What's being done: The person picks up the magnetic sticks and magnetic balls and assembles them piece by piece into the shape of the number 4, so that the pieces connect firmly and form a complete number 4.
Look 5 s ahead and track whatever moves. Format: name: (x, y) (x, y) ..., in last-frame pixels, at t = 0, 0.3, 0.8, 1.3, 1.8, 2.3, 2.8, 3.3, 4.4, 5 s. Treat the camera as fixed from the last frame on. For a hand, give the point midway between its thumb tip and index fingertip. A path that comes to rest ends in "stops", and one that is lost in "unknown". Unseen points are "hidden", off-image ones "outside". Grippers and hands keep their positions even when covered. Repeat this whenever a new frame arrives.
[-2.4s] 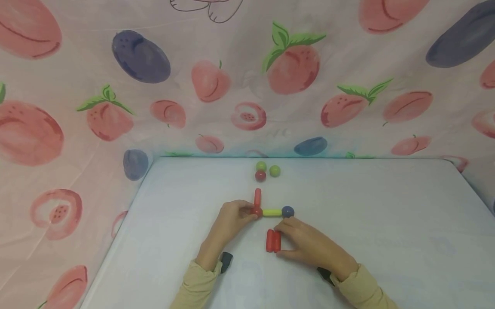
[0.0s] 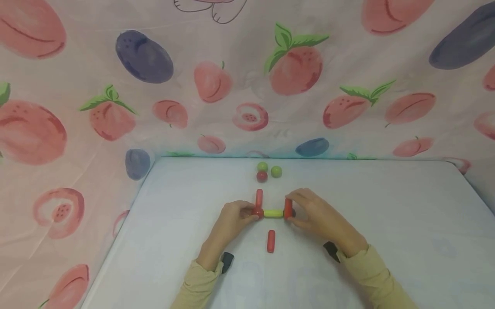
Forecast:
red magnetic stick: (288, 208) (289, 205) (290, 200) stops
right hand: (288, 211) (289, 207) (291, 203) (291, 201) (291, 200) (291, 199) (290, 200) (289, 200) stops

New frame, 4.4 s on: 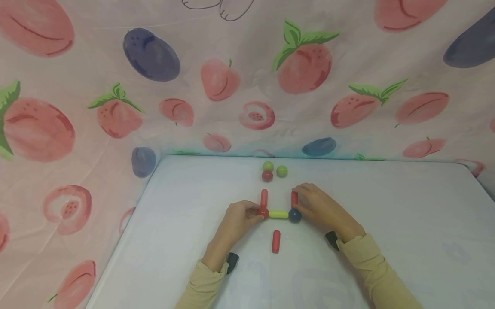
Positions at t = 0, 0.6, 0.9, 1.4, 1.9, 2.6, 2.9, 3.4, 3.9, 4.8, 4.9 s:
right hand: (295, 200) (292, 198) (289, 194) (282, 186) (274, 181) (267, 178) (266, 178) (267, 181) stops

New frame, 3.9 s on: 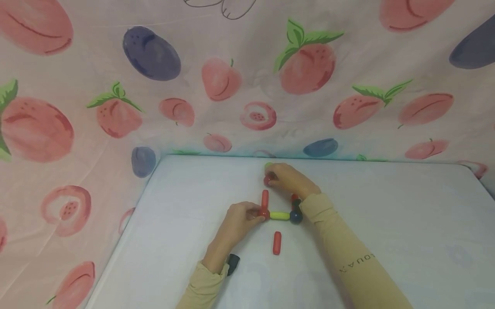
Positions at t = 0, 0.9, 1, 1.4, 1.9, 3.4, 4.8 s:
left hand: (265, 215) (265, 215) (265, 214) (265, 214) (265, 215) (275, 211) (296, 214)
right hand: (268, 183) (267, 183) (268, 184) (267, 185) (266, 186) (276, 174) (285, 175)

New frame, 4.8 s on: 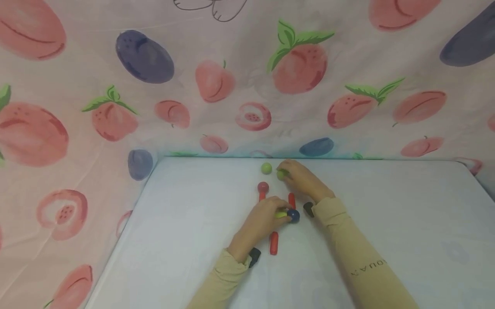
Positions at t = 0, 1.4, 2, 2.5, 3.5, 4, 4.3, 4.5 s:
green magnetic ball: (282, 173) (286, 178) (289, 184) stops
right hand: (282, 174) (285, 178) (288, 183) (289, 185) stops

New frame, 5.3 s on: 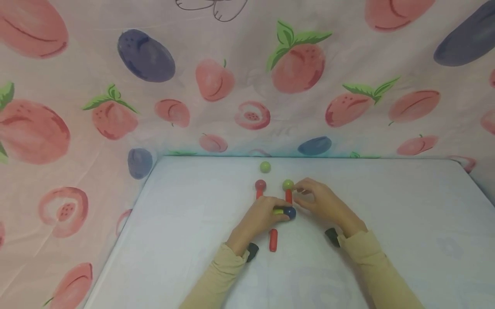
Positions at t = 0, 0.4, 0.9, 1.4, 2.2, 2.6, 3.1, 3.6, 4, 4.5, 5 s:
red magnetic stick: (273, 240) (273, 240) (273, 240) (273, 240) (273, 240) (273, 239) (273, 239) (275, 240) (276, 240) (281, 238) (286, 233)
right hand: (293, 196) (294, 205) (292, 215) (287, 224) (278, 236) (273, 238) (273, 239) (275, 240) (277, 241) (281, 238) (286, 234)

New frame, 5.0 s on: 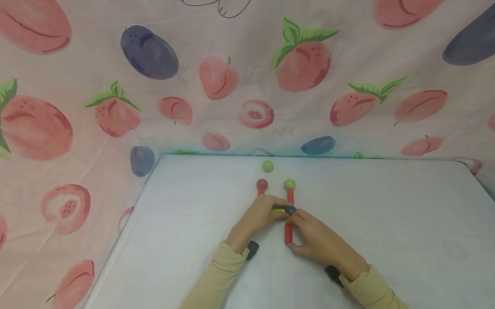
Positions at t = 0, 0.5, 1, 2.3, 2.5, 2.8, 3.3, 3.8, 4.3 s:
right hand: (288, 234) (292, 230) (292, 229) (293, 228) (292, 227) (293, 222) (294, 208) (288, 193) (284, 182)

